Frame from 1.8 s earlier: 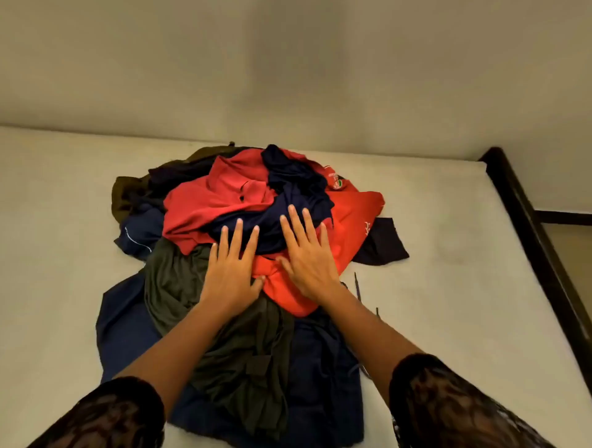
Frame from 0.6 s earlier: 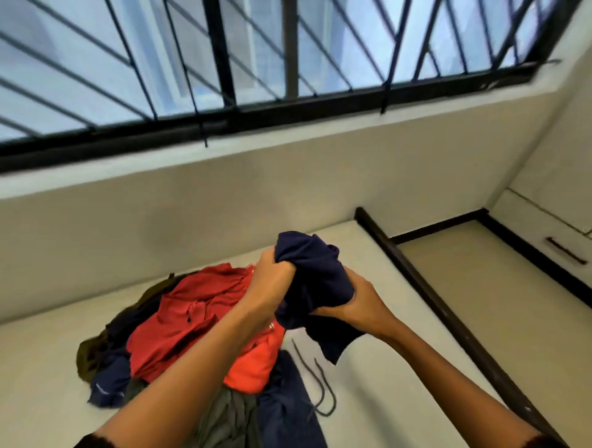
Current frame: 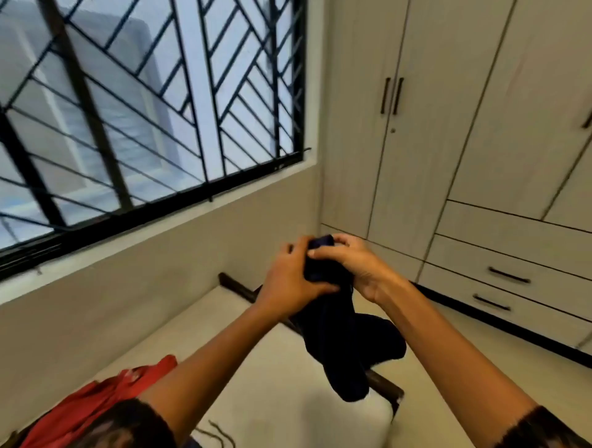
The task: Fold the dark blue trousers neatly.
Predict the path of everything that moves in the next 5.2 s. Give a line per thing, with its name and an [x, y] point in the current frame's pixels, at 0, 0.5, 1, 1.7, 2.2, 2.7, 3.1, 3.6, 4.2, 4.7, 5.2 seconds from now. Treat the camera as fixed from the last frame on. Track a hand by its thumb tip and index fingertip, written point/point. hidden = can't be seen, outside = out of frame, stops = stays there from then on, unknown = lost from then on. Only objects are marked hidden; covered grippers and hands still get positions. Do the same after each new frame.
dark blue T-shirt: [335, 323] [431, 282] [469, 251] [516, 265] [495, 261] [514, 259] [509, 259] outside outside [552, 261] [585, 264]
left hand: [337, 285]/[317, 234] [422, 188]/[424, 196] [419, 178]/[419, 178] [540, 162]/[541, 193] [454, 207]/[437, 185] [535, 138]/[533, 147] outside/[585, 155] [522, 216]/[501, 222] [557, 106]/[549, 125] [530, 135]/[533, 144] outside
right hand: [306, 256]/[311, 245] [461, 220]/[452, 218] [540, 132]/[529, 141] [532, 125]/[521, 132] outside outside [589, 163]/[581, 155] outside outside outside outside

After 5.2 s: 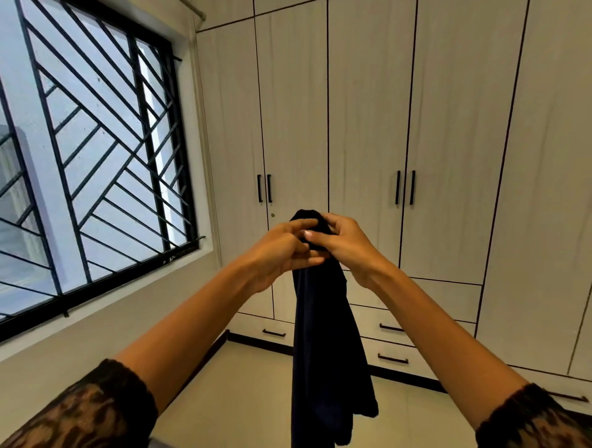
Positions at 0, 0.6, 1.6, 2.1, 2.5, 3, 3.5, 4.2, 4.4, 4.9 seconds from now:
dark blue T-shirt: [326, 342] [313, 352] [271, 300] [252, 310] [222, 341] [199, 353] [216, 328] outside outside outside
left hand: [309, 251]/[323, 223] [295, 226]/[298, 227] [253, 186]/[251, 186] [226, 192]/[222, 195] [172, 259]/[164, 257] [150, 303]/[147, 300] [164, 298]/[169, 293] outside outside outside
right hand: [310, 229]/[302, 219] [312, 247]/[317, 235] [338, 304]/[332, 293] [290, 300]/[289, 305] [309, 283]/[300, 279] [280, 299]/[272, 288] [288, 296]/[279, 292] outside outside outside

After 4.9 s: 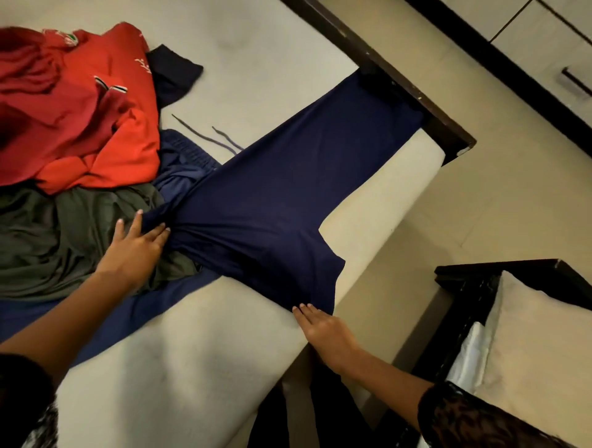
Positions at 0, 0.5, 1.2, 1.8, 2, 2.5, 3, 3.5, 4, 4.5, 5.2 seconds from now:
dark blue T-shirt: [282, 180] [288, 180] [289, 186] [285, 193] [282, 192] [286, 190] [282, 186] [285, 188] [288, 187] [304, 162] [287, 163]
left hand: [139, 242]/[163, 214] [223, 272]/[228, 264] [219, 273]/[222, 267] [208, 295]/[218, 270] [232, 303]/[234, 259] [221, 225]/[198, 192] [221, 227]/[191, 195] [253, 283]/[252, 242] [262, 282]/[263, 279] [213, 210]/[206, 219] [230, 223]/[210, 212]
right hand: [323, 361]/[298, 322] [297, 296]/[298, 262] [302, 291]/[296, 277] [312, 310]/[315, 298] [323, 318]/[319, 306] [223, 232]/[231, 201] [278, 240]/[292, 209] [313, 315]/[301, 273] [326, 253]/[309, 253] [262, 159]/[262, 154] [249, 228]/[250, 189]

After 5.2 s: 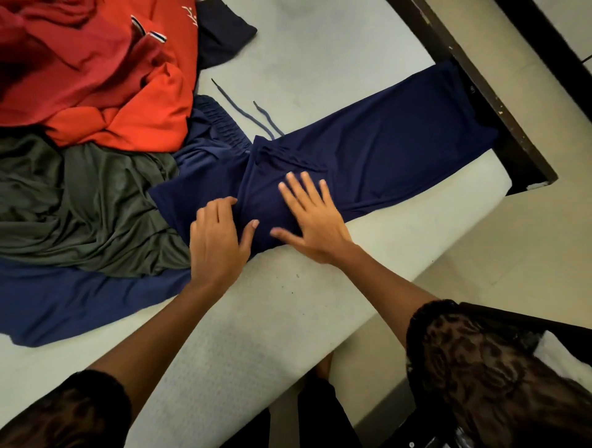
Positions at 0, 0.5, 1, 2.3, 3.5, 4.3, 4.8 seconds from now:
dark blue T-shirt: [333, 162] [325, 165] [382, 134] [380, 153] [337, 196] [348, 190] [341, 195]
left hand: [253, 218]/[232, 202] [179, 180]/[163, 177] [264, 68]/[270, 61] [286, 145]/[272, 135] [317, 208]/[302, 173] [351, 215]/[339, 186] [309, 210]/[304, 184]
right hand: [272, 229]/[282, 183] [246, 255]/[232, 216] [337, 155]/[319, 148] [324, 243]/[331, 212] [376, 169]/[391, 145] [368, 208]/[369, 181] [369, 198]/[394, 169]

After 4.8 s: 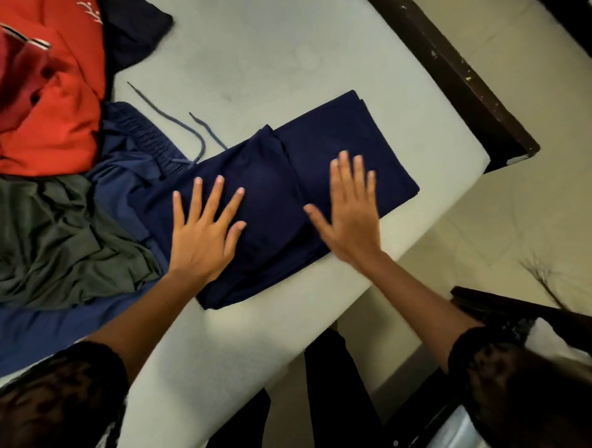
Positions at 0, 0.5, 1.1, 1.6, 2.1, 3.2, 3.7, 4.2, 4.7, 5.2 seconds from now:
dark blue T-shirt: [278, 199] [278, 194] [311, 173] [315, 181] [317, 175] [339, 172] [346, 162] [338, 176] [335, 183] [402, 155]
left hand: [243, 220]/[238, 190] [133, 223]/[146, 204] [246, 116]/[250, 110] [275, 128]/[279, 105] [230, 178]/[265, 163] [379, 126]/[391, 102] [333, 175]/[351, 123] [345, 143]/[389, 97] [358, 141]/[368, 119] [439, 87]/[452, 60]
right hand: [306, 200]/[336, 163] [190, 290]/[180, 250] [312, 214]/[309, 172] [321, 197]/[329, 169] [276, 246]/[282, 215] [367, 145]/[383, 129] [349, 170]/[386, 152] [378, 165]/[403, 155] [392, 159]/[408, 154] [482, 132]/[500, 120]

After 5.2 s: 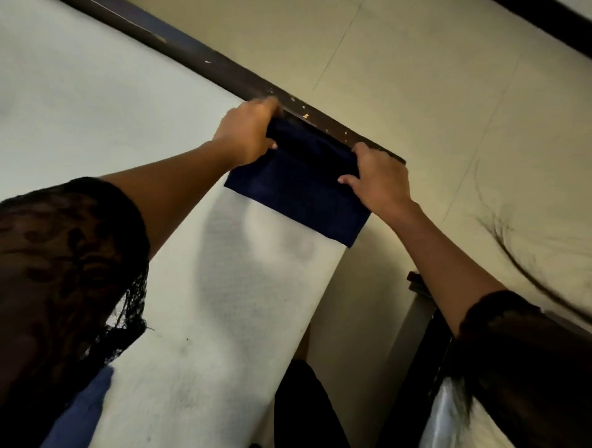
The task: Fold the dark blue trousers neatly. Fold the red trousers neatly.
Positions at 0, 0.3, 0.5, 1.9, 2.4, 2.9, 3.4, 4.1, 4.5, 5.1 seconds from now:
dark blue T-shirt: [301, 180] [306, 175] [307, 174] hidden hidden [329, 155] [329, 155] [329, 155] [329, 155] hidden
left hand: [276, 141]/[278, 106] [296, 176]/[305, 141] [287, 180]/[290, 144] outside outside outside unknown
right hand: [339, 170]/[354, 149] [300, 194]/[319, 163] [298, 195]/[325, 162] outside outside outside unknown

